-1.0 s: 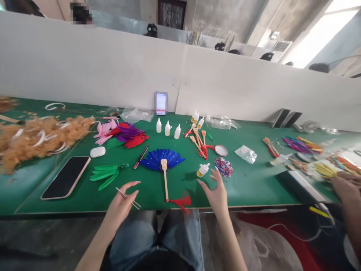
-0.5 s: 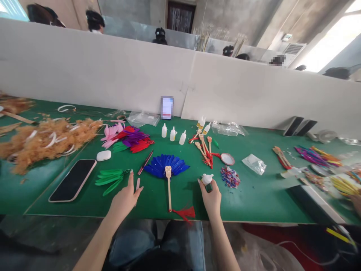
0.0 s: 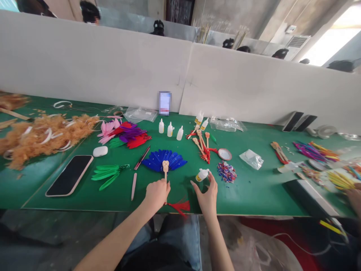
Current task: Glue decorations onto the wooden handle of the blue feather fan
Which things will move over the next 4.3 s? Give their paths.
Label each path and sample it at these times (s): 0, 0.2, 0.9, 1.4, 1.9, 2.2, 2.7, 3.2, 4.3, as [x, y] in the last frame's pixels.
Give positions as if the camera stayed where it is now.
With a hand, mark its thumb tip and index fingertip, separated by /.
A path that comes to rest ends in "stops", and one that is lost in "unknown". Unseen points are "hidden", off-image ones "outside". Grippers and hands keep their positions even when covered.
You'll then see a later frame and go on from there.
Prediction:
blue feather fan with wooden handle: [165, 166] [168, 161] [180, 157] [244, 153] [242, 143] [234, 139] [232, 138] [232, 138] [226, 138]
left hand: [168, 184]/[164, 189] [165, 182]/[163, 187] [177, 184]/[177, 186] [176, 197]/[176, 206] [156, 193]/[156, 188] [157, 194]/[158, 190] unknown
right hand: [195, 182]/[209, 173] [204, 203]/[212, 196] [178, 173]/[170, 173] [243, 165]/[235, 164] [242, 149]/[240, 149] [236, 144]/[233, 145] [230, 141]/[229, 144] [229, 144]/[231, 145] [225, 142]/[228, 141]

